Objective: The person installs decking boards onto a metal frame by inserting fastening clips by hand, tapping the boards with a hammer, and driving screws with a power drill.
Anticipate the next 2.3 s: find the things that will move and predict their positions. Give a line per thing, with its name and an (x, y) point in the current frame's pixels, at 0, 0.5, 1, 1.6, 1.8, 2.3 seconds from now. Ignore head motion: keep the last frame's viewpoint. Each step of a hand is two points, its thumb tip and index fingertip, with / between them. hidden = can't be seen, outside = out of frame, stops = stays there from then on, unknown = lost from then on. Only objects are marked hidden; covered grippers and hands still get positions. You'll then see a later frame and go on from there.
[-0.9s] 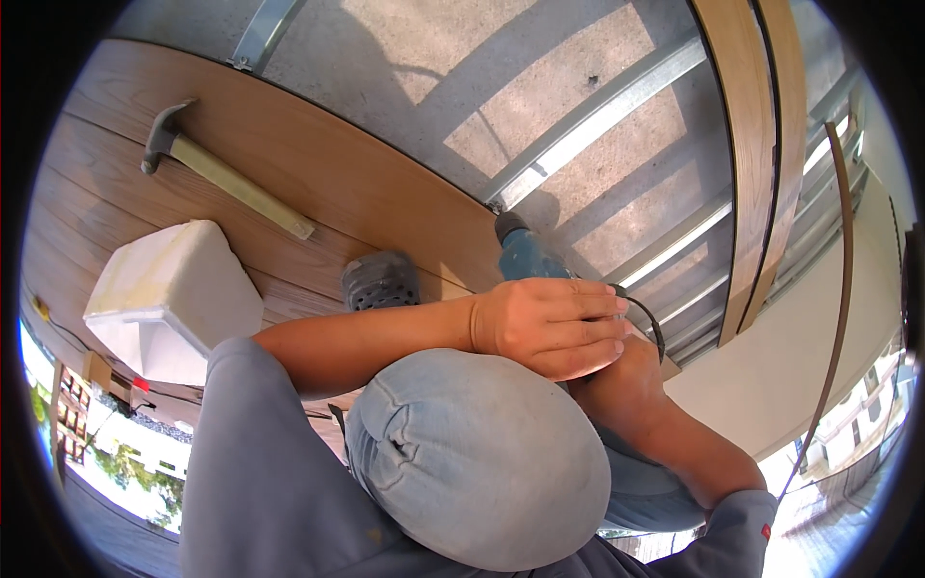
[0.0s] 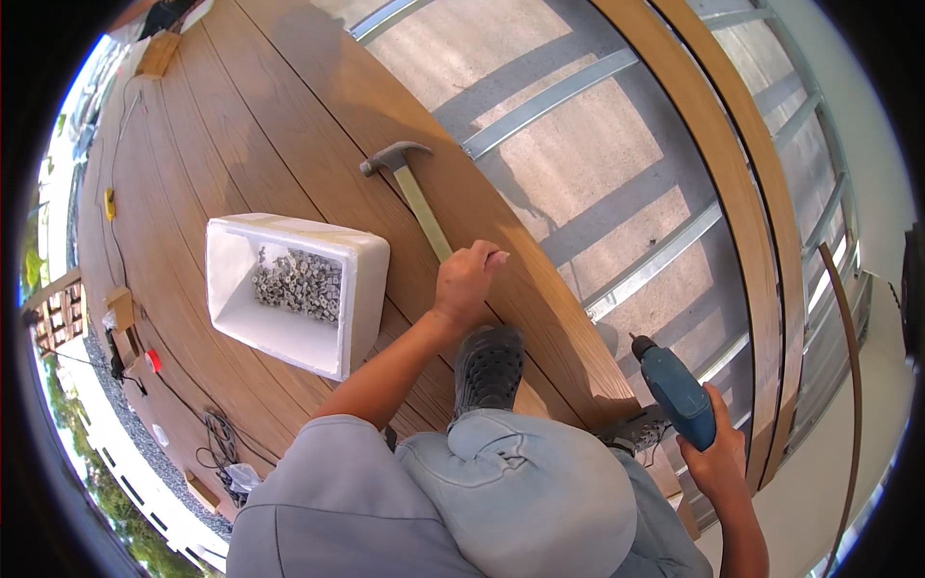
blue power drill: (676, 393) (693, 353) (659, 268) (710, 207) (677, 145) (613, 96)
claw hammer with yellowish handle: (416, 202) (379, 180) (330, 176) (294, 203) (288, 175) (288, 175)
white foam box of clips: (296, 292) (296, 292) (243, 287) (234, 287) stops
left hand: (504, 255)/(494, 256) (434, 210)/(430, 212) (356, 208)/(354, 208) (313, 125)/(306, 131) (400, 90)/(408, 100) (464, 78)/(480, 89)
right hand: (683, 438)/(708, 378) (697, 413)/(732, 358) (674, 327)/(699, 265) (725, 258)/(733, 208) (710, 200)/(708, 148) (653, 144)/(646, 94)

